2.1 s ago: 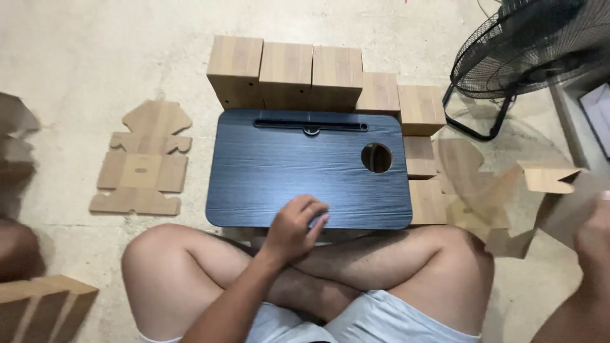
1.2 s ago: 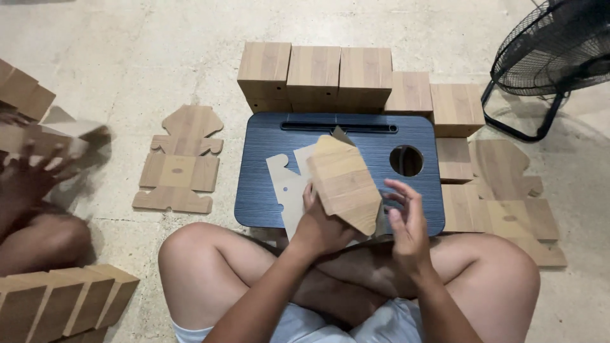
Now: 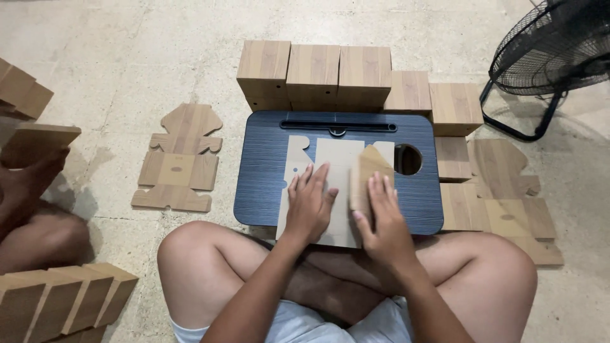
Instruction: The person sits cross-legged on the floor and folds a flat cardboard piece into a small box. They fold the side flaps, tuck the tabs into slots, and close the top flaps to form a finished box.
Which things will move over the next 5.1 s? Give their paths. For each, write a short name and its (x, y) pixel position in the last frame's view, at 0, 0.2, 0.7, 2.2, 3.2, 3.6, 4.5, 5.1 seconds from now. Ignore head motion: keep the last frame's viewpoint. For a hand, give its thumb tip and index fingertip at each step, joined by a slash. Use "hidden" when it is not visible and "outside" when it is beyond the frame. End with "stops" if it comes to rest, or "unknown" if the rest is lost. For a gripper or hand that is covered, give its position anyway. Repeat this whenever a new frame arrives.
left hand: (338, 188)/(330, 166) (346, 194)/(332, 165) (354, 203)/(343, 176) (351, 203)/(343, 176) (316, 192)/(317, 175) (333, 203)/(328, 176) (354, 210)/(347, 187) (352, 211)/(348, 187)
right hand: (357, 214)/(369, 179) (345, 216)/(354, 186) (353, 221)/(365, 191) (345, 237)/(371, 192) (380, 220)/(385, 188) (324, 236)/(336, 203) (351, 213)/(369, 183) (351, 199)/(368, 171)

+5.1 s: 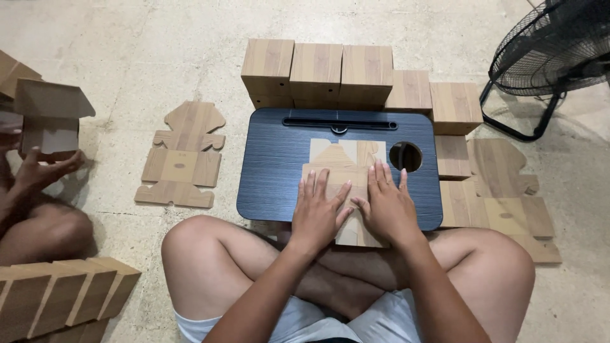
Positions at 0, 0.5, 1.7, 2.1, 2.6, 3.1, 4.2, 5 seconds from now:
wood-patterned cardboard box blank: (347, 191) (347, 193) (351, 193) (359, 194) stops
left hand: (354, 208)/(350, 185) (348, 209)/(321, 176) (340, 202)/(316, 178) (318, 188)/(316, 168) (351, 214)/(341, 191) (361, 202)/(335, 171) (363, 208)/(335, 173) (371, 254)/(330, 207)
right hand: (353, 196)/(370, 170) (378, 204)/(392, 186) (360, 205)/(362, 183) (360, 205)/(362, 184) (351, 207)/(353, 183) (353, 209)/(352, 183) (351, 208)/(351, 183) (349, 206)/(352, 179)

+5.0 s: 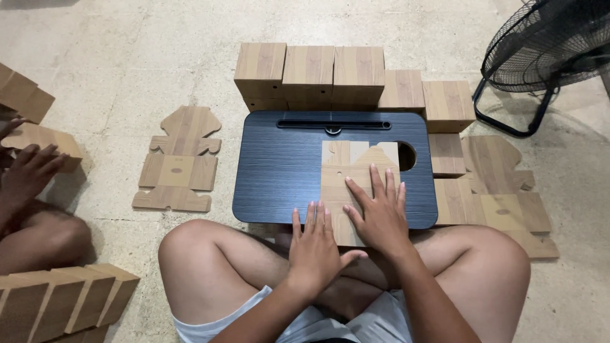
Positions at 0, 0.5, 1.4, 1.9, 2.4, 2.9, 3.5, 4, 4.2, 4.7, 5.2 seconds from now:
wood-patterned cardboard box blank: (358, 192) (359, 192) (349, 196) (332, 196) (326, 194) stops
left hand: (367, 253)/(326, 207) (361, 220)/(323, 179) (272, 210)/(262, 180) (357, 233)/(363, 197) (357, 231)/(358, 198) (360, 216)/(356, 199) (357, 214)/(355, 200) (357, 214)/(355, 199) (357, 215)/(355, 200) (357, 214)/(356, 199) (354, 207)/(354, 195)
right hand: (344, 206)/(346, 179) (356, 214)/(365, 171) (416, 208)/(440, 164) (385, 209)/(388, 189) (402, 245)/(385, 202) (383, 219)/(385, 195) (397, 218)/(412, 178) (375, 220)/(393, 176) (390, 221)/(416, 171) (388, 222)/(419, 166) (368, 229)/(374, 216)

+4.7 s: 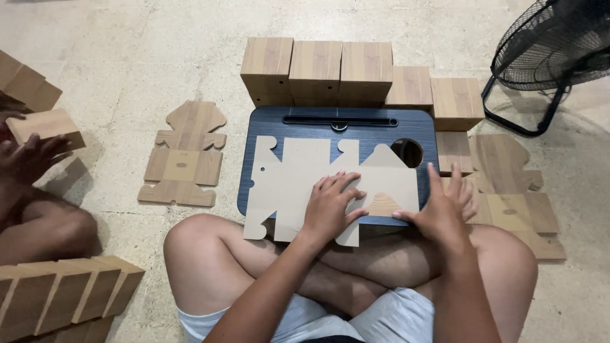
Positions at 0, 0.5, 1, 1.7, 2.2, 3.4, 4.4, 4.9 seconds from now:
wood-patterned cardboard box blank: (332, 191) (333, 191) (340, 189) (350, 187) (349, 187) (350, 187) (366, 187) (378, 186)
left hand: (365, 211)/(363, 196) (361, 204)/(362, 193) (335, 213)/(341, 194) (350, 211)/(350, 192) (352, 210)/(350, 192) (350, 209)/(349, 190) (318, 203)/(327, 191) (331, 194)/(329, 170)
right hand: (396, 220)/(428, 164) (375, 226)/(382, 213) (388, 226)/(383, 203) (372, 217)/(379, 195) (365, 214)/(381, 188) (366, 213)/(382, 179) (360, 244)/(347, 211) (352, 212)/(370, 179)

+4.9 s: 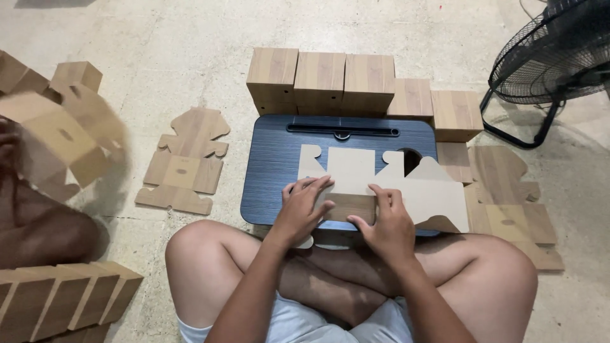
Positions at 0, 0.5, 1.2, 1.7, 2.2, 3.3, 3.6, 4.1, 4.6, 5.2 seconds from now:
wood-patterned cardboard box blank: (379, 194) (381, 195) (381, 194) (377, 193) (377, 189) (379, 188) (379, 188) (359, 188) (343, 186) (327, 191)
left hand: (333, 202)/(330, 178) (333, 214)/(333, 178) (329, 216)/(329, 182) (303, 199)/(315, 184) (294, 194)/(304, 181) (307, 216)/(305, 178) (300, 213)/(303, 180) (285, 178)/(289, 178) (352, 195)/(348, 186) (381, 193)/(363, 183)
right hand: (353, 220)/(371, 187) (366, 219)/(375, 187) (361, 222)/(374, 184) (324, 243)/(322, 225) (312, 216)/(319, 205) (315, 216)/(326, 190) (321, 213)/(327, 189) (384, 241)/(377, 219) (401, 193)/(411, 156) (380, 203)/(377, 189)

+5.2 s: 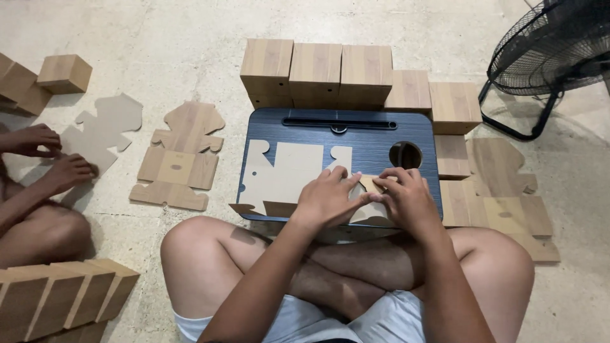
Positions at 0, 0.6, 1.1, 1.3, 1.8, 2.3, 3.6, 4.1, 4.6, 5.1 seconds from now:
wood-patterned cardboard box blank: (324, 187) (324, 188) (322, 187) (322, 187) (322, 187) (326, 186) (338, 186) (358, 214) (349, 209) (331, 207)
left hand: (378, 189)/(360, 178) (389, 195)/(359, 180) (391, 197)/(359, 180) (389, 195)/(359, 180) (318, 187)/(322, 182) (331, 188)/(329, 188) (320, 182)/(312, 186) (339, 222)/(343, 216) (349, 224)/(352, 219) (342, 215)/(329, 195)
right hand: (377, 198)/(374, 184) (395, 191)/(388, 187) (387, 196)/(377, 186) (396, 192)/(386, 186) (380, 165)/(376, 156) (347, 180)/(344, 144) (362, 232)/(355, 209) (401, 195)/(394, 201) (386, 179)/(369, 185) (399, 185)/(390, 164)

